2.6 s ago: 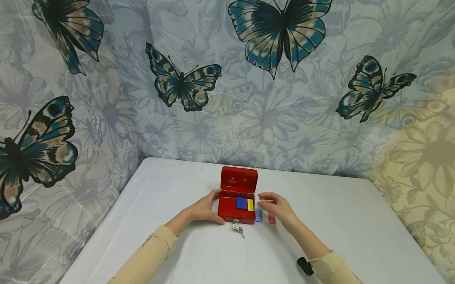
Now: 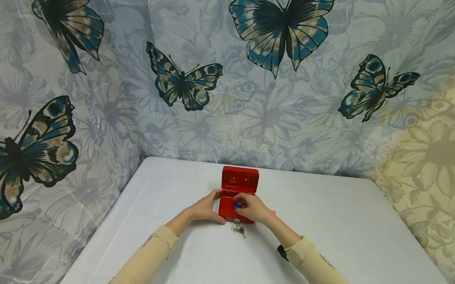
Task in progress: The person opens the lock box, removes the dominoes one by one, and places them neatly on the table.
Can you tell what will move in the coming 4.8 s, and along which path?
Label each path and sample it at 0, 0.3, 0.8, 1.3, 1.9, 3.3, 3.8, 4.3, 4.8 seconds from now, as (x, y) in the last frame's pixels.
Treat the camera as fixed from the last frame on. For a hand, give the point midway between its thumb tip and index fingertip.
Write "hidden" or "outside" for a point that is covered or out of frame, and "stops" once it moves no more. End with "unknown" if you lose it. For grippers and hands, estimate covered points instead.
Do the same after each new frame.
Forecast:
dark blue domino: (237, 205) (237, 204) (236, 204) (233, 205) (228, 207) (225, 207) (225, 207) (228, 206) (231, 204)
right hand: (241, 207) (243, 204) (243, 203) (240, 205) (234, 207) (231, 208) (231, 208) (233, 207) (236, 206)

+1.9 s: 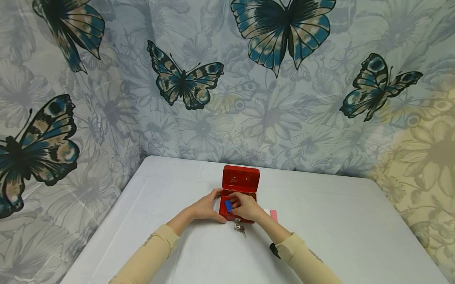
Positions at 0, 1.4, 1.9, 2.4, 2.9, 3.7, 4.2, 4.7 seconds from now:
dark blue domino: (228, 206) (226, 206) (226, 206) (229, 205) (231, 204) (241, 202) (248, 203) (257, 204)
right hand: (235, 206) (231, 208) (232, 207) (234, 207) (236, 205) (246, 204) (253, 204) (263, 205)

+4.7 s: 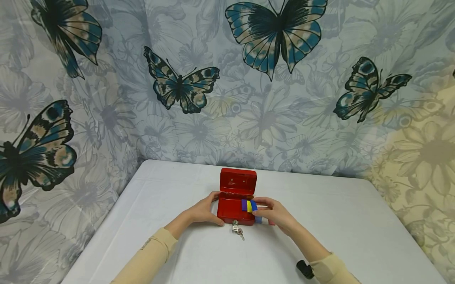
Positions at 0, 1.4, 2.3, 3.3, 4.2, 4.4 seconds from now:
dark blue domino: (254, 206) (278, 213) (278, 216) stops
right hand: (260, 206) (284, 216) stops

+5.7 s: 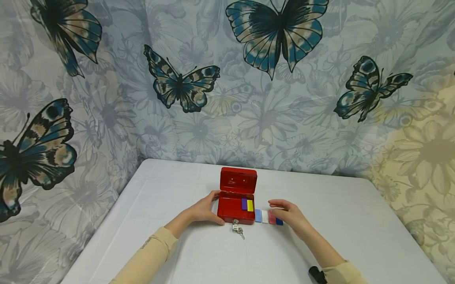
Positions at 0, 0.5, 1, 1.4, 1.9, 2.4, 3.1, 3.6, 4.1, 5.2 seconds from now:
purple domino: (244, 204) (244, 204) (244, 204) (244, 204) (244, 204) (243, 203) (240, 205) (238, 205) (237, 206) (229, 208)
right hand: (276, 207) (266, 204) (257, 202) (251, 203) (247, 205) (245, 205) (241, 206) (242, 205) (245, 206) (237, 207)

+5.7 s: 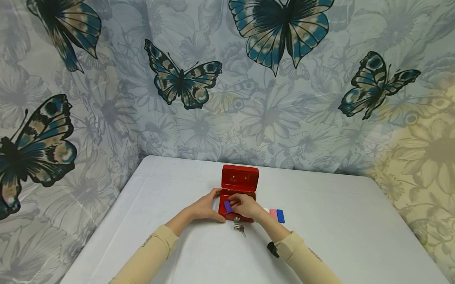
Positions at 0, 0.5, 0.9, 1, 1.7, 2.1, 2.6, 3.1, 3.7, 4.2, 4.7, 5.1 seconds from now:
purple domino: (227, 207) (225, 208) (225, 207) (225, 207) (225, 207) (226, 206) (228, 205) (231, 203) (237, 200) (245, 201) (256, 202) (266, 204)
right hand: (236, 206) (233, 207) (233, 207) (233, 208) (232, 208) (233, 207) (234, 206) (236, 204) (243, 202) (252, 202) (262, 202) (272, 205)

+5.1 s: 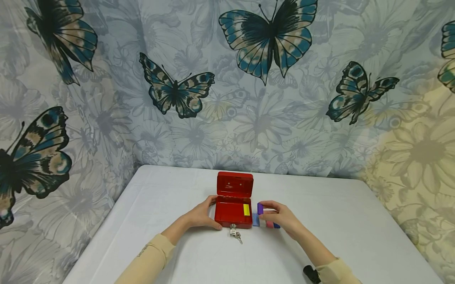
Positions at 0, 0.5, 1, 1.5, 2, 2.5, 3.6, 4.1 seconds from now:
purple domino: (260, 208) (271, 212) (280, 214) (283, 217) stops
right hand: (266, 210) (277, 213) (286, 216) (290, 220) stops

